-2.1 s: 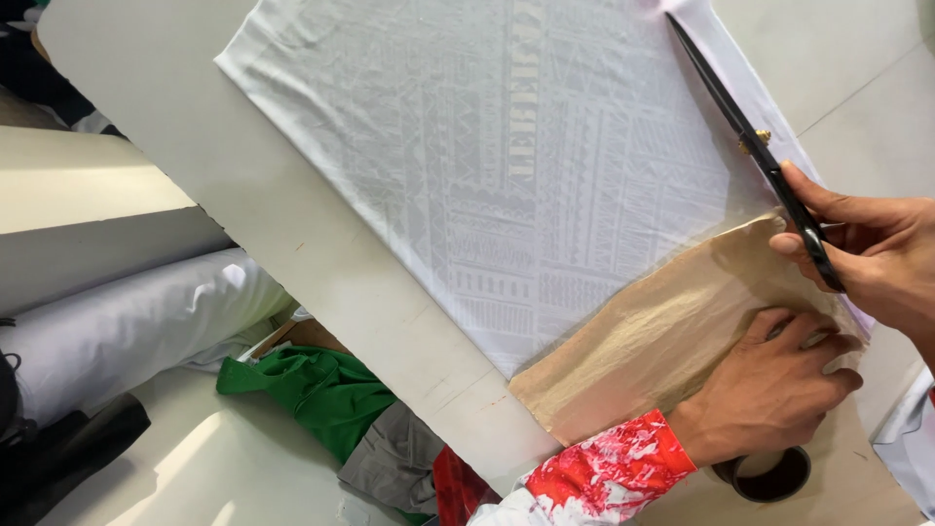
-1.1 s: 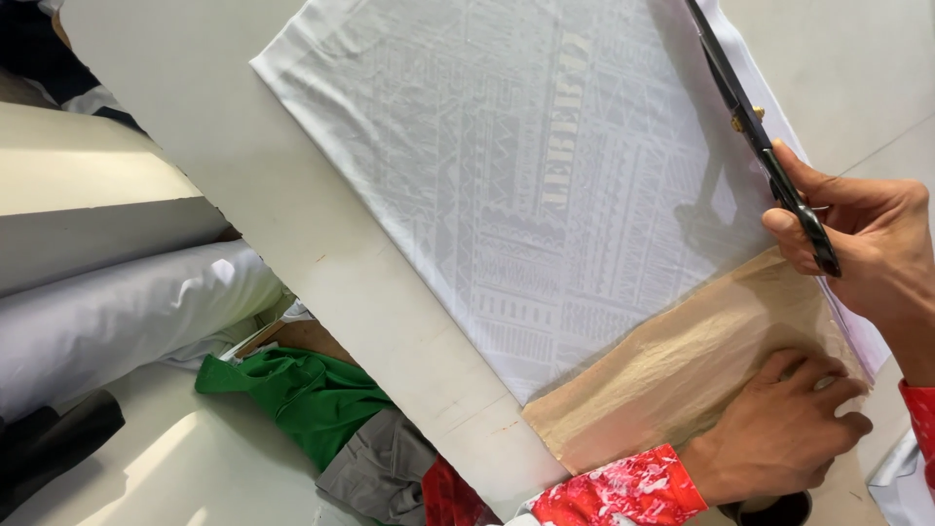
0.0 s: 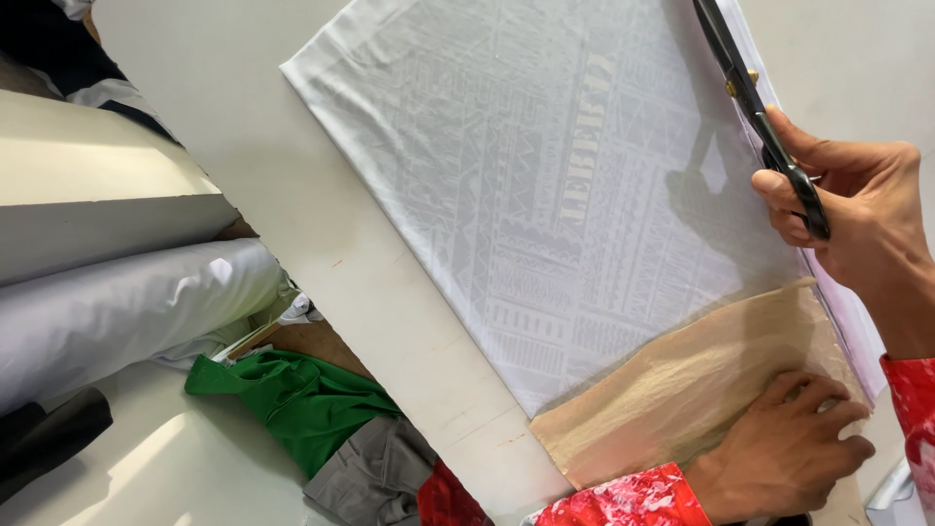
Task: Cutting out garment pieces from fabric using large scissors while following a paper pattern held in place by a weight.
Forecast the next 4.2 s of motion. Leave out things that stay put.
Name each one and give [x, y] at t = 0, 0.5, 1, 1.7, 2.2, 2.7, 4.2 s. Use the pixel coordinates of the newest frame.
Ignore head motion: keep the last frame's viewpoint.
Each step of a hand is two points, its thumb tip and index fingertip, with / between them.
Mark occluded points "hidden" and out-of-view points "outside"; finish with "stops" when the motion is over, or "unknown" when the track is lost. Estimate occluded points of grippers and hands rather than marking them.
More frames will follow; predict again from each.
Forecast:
large black tailor's scissors: [742, 85] [723, 56] [711, 17] [769, 12] outside outside [205, 207]
left hand: [822, 468]/[857, 455] [827, 464]/[853, 452] [847, 469]/[856, 461] [857, 479]/[869, 462] [914, 517]/outside outside [295, 57]/outside
right hand: [758, 181]/[758, 115] [748, 150]/[740, 84] [738, 108]/[730, 46] [827, 113]/[803, 32] outside outside [80, 241]/[196, 238]

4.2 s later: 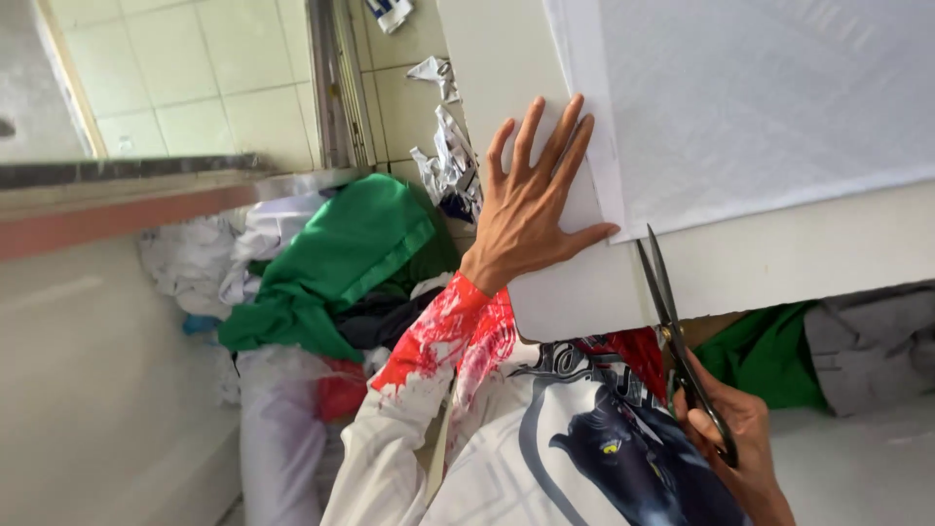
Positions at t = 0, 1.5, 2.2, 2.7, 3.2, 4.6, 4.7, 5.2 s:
large black tailor's scissors: [672, 335] [643, 285] [636, 239] [635, 212] [626, 175] [617, 80] [614, 65] [609, 42]
left hand: [620, 225]/[589, 122] [617, 229]/[585, 119] [609, 226]/[579, 115] [608, 226]/[580, 114] [603, 223]/[577, 112] [593, 219]/[572, 111] stops
right hand: [689, 410]/[685, 352] [644, 361]/[654, 304] [642, 322]/[649, 262] [640, 292]/[648, 234] [636, 255]/[641, 202] [635, 153]/[625, 120] [633, 138]/[619, 121] [628, 112]/[614, 109]

